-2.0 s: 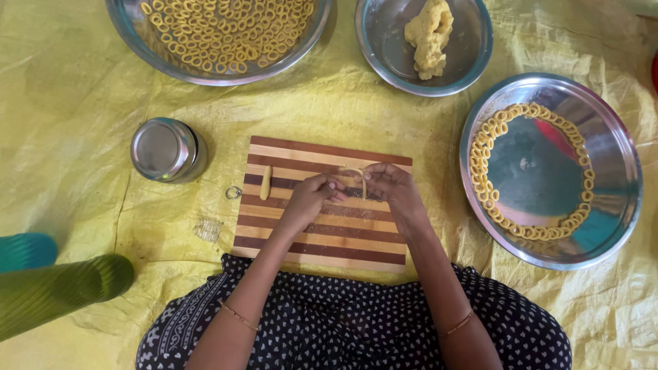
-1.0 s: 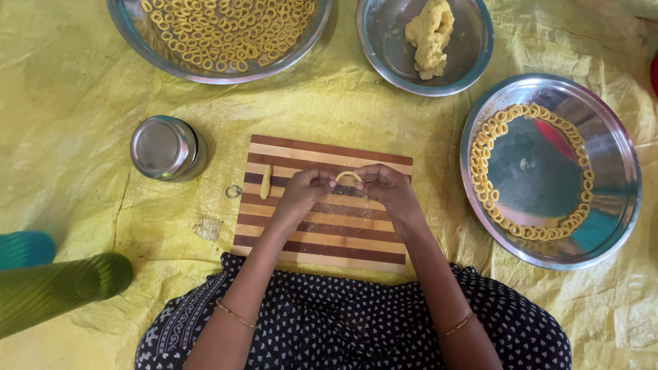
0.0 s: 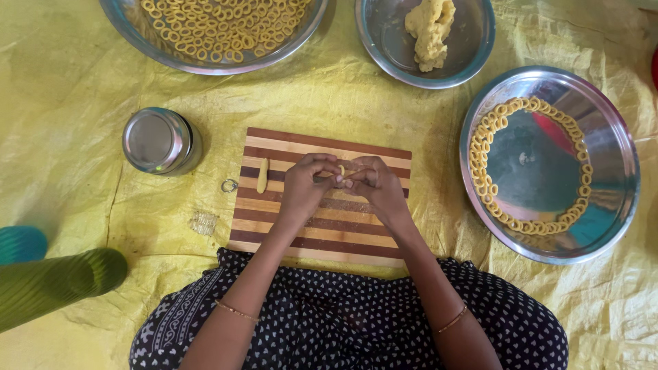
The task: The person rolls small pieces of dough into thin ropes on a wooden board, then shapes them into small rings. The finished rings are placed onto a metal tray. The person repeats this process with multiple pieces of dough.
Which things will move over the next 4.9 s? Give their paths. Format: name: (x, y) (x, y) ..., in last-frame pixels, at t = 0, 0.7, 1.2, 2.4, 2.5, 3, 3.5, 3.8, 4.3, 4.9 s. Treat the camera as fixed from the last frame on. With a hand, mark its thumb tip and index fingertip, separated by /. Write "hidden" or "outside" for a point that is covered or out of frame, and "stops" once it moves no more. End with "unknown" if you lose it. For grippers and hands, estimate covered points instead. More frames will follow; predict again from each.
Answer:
thin dough rope formed into a ring: (341, 172) (345, 172) (341, 176) (324, 154) (325, 155) (328, 159) (340, 173) (377, 149) (526, 119) (529, 106)
thin dough strand: hidden hidden hidden (319, 215) (320, 215) (333, 210) stops
left hand: (340, 179)/(340, 174) (337, 179)/(341, 172) (331, 178)/(329, 168) (320, 157)/(324, 156) (320, 157)/(323, 157) (327, 165)/(327, 162) (337, 175)/(337, 170) (312, 152)/(313, 148) (307, 148)/(308, 144) (309, 145)/(310, 141)
right hand: (348, 182)/(352, 164) (350, 180)/(355, 161) (352, 184)/(355, 166) (323, 219)/(316, 211) (324, 216)/(317, 209) (328, 195)/(327, 179) (347, 181)/(344, 157) (391, 153)/(384, 143) (533, 126)/(545, 116) (527, 116)/(547, 101)

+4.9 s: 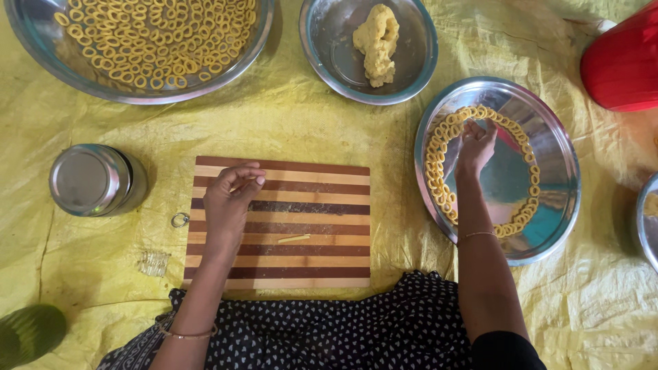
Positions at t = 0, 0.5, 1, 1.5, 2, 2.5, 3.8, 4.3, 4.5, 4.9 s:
right hand: (471, 131)/(487, 117) (474, 134)/(488, 115) (466, 130)/(492, 117) (472, 131)/(496, 112) (478, 132)/(493, 108) (470, 136)/(493, 115) (482, 138)/(497, 129) (480, 139)/(496, 117) (473, 136)/(489, 114) (471, 144)/(489, 117)

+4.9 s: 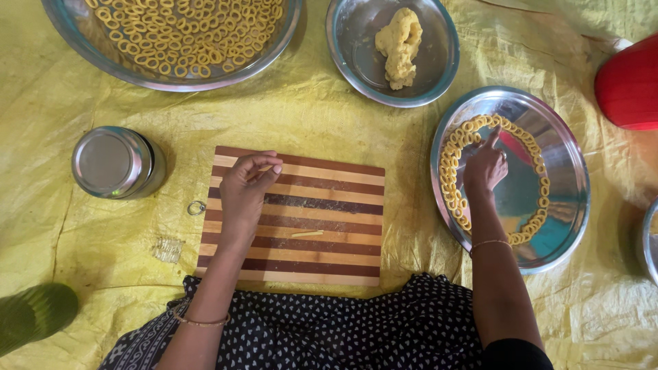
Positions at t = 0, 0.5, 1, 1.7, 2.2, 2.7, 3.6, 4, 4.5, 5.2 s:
left hand: (278, 167)/(279, 163) (278, 168)/(279, 164) (277, 168)/(278, 163) (258, 158)/(255, 148) (197, 148)/(196, 130) (189, 143)/(190, 126) (193, 144)/(195, 134) (194, 145)/(198, 135) (197, 145)/(198, 134) (204, 143)/(206, 134)
right hand: (483, 151)/(502, 126) (478, 153)/(500, 125) (485, 148)/(509, 125) (493, 131)/(520, 112) (251, 210)/(233, 198) (244, 222)/(236, 216) (244, 240)/(221, 226) (243, 236)/(224, 223) (273, 225)/(239, 213) (270, 222)/(282, 187)

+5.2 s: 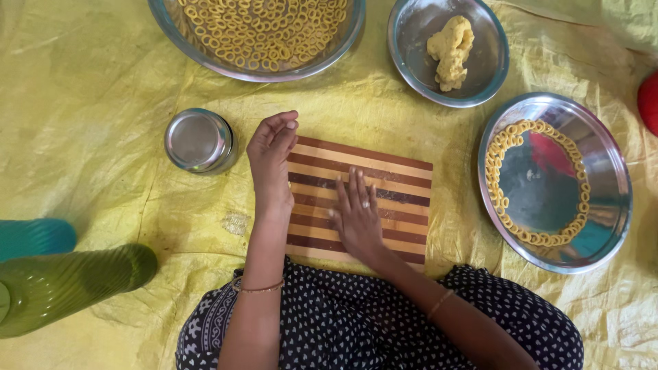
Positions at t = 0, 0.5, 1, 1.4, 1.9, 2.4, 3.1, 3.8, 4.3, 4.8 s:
right hand: (329, 207)/(341, 175) (334, 173)/(350, 142) (332, 161)/(348, 132) (332, 152)/(349, 122) (337, 174)/(351, 143) (333, 186)/(347, 155) (336, 130)/(355, 101) (338, 138)/(357, 110) (340, 209)/(353, 177) (332, 128)/(351, 99)

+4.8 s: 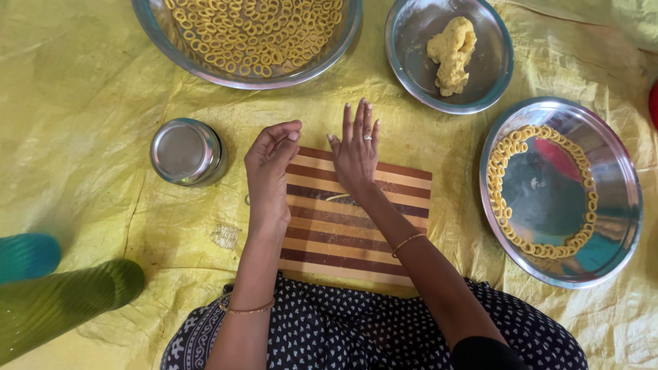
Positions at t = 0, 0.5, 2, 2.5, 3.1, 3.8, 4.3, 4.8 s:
thin dough strand: (340, 196) (359, 219) (376, 196) (368, 196) (371, 196) (371, 198) (353, 179) (355, 182)
left hand: (294, 136)/(298, 126) (306, 143)/(309, 132) (365, 201)/(366, 197) (365, 203)/(366, 195) (367, 203)/(372, 195) (367, 206)/(367, 203) (354, 184)/(356, 186) (356, 183)/(358, 181)
right hand: (329, 135)/(349, 104) (382, 227)/(387, 206) (392, 201)/(389, 193) (380, 210)/(380, 197) (380, 208)/(382, 194) (383, 207)/(385, 193) (367, 223)/(357, 216) (363, 235)/(354, 225)

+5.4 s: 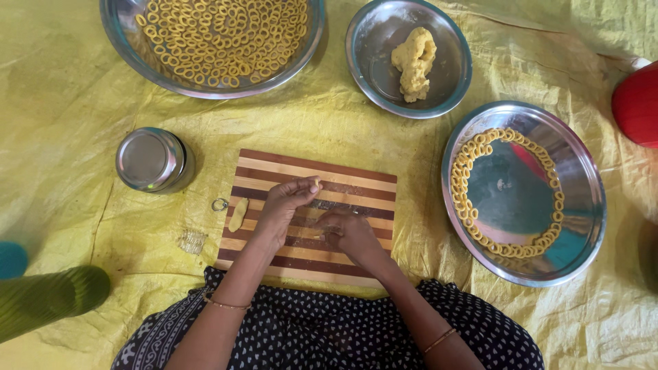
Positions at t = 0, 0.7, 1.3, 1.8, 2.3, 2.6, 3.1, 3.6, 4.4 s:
thin dough strand: (317, 182) (335, 200) (475, 144) (496, 138) (493, 138) (492, 138) (487, 136) (485, 139) hidden
left hand: (319, 190)/(319, 185) (324, 202)/(326, 198) (301, 171)/(302, 169) (299, 168)/(301, 165) (300, 167)/(303, 164) (301, 169)/(302, 165) (301, 168)/(303, 164) (300, 159)/(294, 147) outside
right hand: (327, 239)/(317, 227) (329, 217)/(325, 199) (487, 150)/(484, 144) (499, 143)/(502, 133) (497, 143)/(500, 133) (507, 138)/(505, 129) (501, 142)/(496, 132) (493, 169)/(500, 152) outside

